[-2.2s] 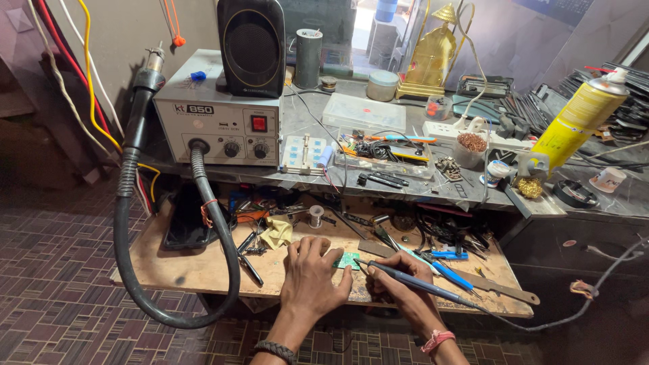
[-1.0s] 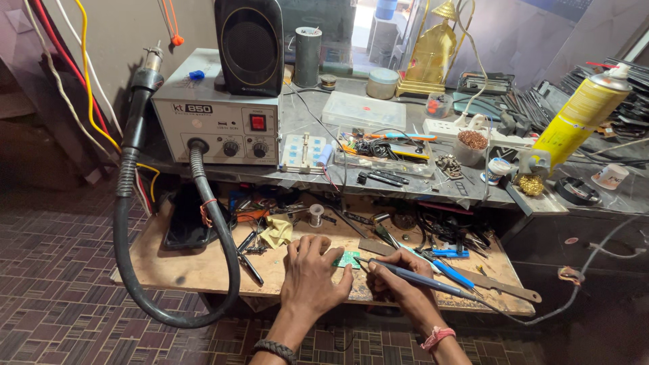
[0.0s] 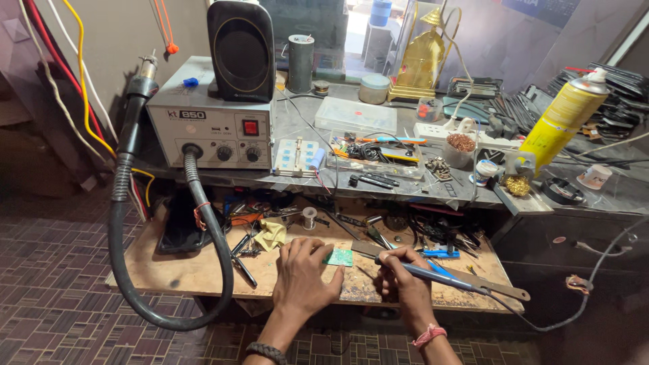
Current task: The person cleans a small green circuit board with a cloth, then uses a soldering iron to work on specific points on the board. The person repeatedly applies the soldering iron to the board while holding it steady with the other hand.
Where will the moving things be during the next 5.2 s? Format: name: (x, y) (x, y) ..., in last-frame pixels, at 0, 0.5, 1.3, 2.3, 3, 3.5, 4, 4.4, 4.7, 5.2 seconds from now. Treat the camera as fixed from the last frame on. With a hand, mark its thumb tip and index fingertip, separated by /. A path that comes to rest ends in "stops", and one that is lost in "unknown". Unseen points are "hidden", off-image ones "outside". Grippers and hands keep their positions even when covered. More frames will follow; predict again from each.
blue soldering iron: (426, 274) (428, 267) (557, 253) (610, 228) (414, 275) (424, 272) stops
small white spool of solder wire: (309, 217) (309, 217) (313, 233) (312, 226) (297, 224) (297, 223) (302, 223) stops
yellow cloth: (271, 235) (271, 235) (271, 235) (271, 235) (271, 235) (271, 235) (271, 235) (255, 226) (244, 229) (241, 226)
left hand: (340, 270)/(327, 250) (302, 234)/(296, 213) (321, 235)/(311, 231) (309, 228)/(314, 223) (307, 236)/(294, 215) (355, 268)/(337, 282) (305, 234)/(291, 214) (296, 248)/(274, 228) (285, 248)/(256, 229) (268, 242)/(268, 227)
right hand: (385, 255)/(383, 261) (395, 246)/(394, 262) (520, 203)/(525, 207) (572, 191)/(577, 196) (381, 251)/(380, 235) (391, 251)/(383, 242) (386, 251)/(379, 246) (386, 250)/(378, 245) (389, 250)/(381, 245) (400, 259)/(390, 265)

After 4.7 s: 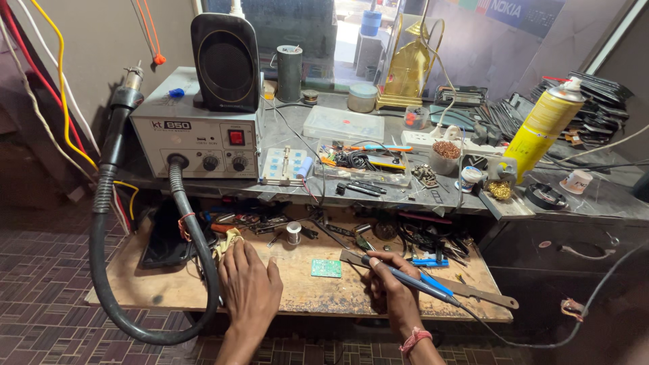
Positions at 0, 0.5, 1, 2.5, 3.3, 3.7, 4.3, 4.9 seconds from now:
left hand: (272, 260)/(243, 241) (255, 254)/(255, 238) (249, 255)/(259, 243) (288, 317)/(291, 296) (305, 256)/(305, 253) (314, 264)/(315, 260) (311, 261)/(309, 249) (313, 260)/(314, 250)
right hand: (375, 260)/(368, 256) (387, 269)/(377, 275) (385, 270)/(375, 276) (383, 267)/(372, 273) (382, 268)/(372, 274) (382, 269)/(372, 274) (375, 266)/(367, 268) (366, 268)/(361, 261)

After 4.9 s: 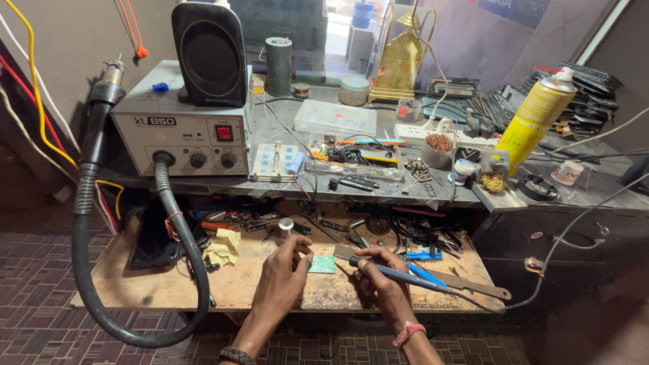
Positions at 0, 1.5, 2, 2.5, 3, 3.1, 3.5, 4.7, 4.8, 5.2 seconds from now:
blue soldering iron: (398, 275) (384, 261) (396, 262) (392, 261) stops
left hand: (309, 254)/(310, 245) (311, 258)/(305, 246) (314, 257)/(310, 245) (322, 256)/(318, 242) stops

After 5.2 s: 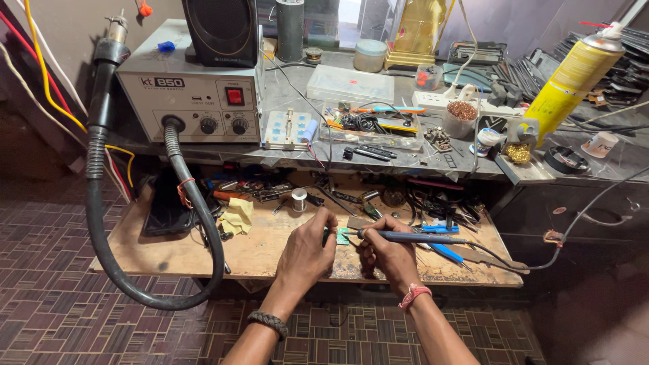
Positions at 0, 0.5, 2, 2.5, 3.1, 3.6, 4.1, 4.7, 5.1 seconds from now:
left hand: (330, 232)/(329, 226) (331, 232)/(329, 226) (331, 230)/(330, 225) (333, 229)/(332, 224) (333, 226)/(332, 215) (331, 227)/(333, 208) (333, 227)/(328, 205) (336, 228)/(334, 197) (334, 227)/(333, 196)

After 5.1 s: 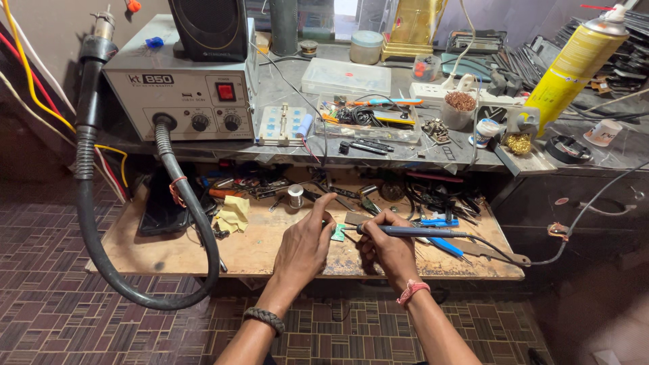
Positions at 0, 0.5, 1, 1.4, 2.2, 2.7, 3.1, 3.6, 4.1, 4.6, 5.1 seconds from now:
left hand: (331, 224)/(330, 192) (332, 224)/(331, 192) (331, 225)/(332, 193) (331, 225)/(333, 193) (330, 226)/(334, 195) (330, 225)/(335, 196) (329, 223)/(332, 194) (331, 225)/(332, 200) (332, 229)/(331, 211) stops

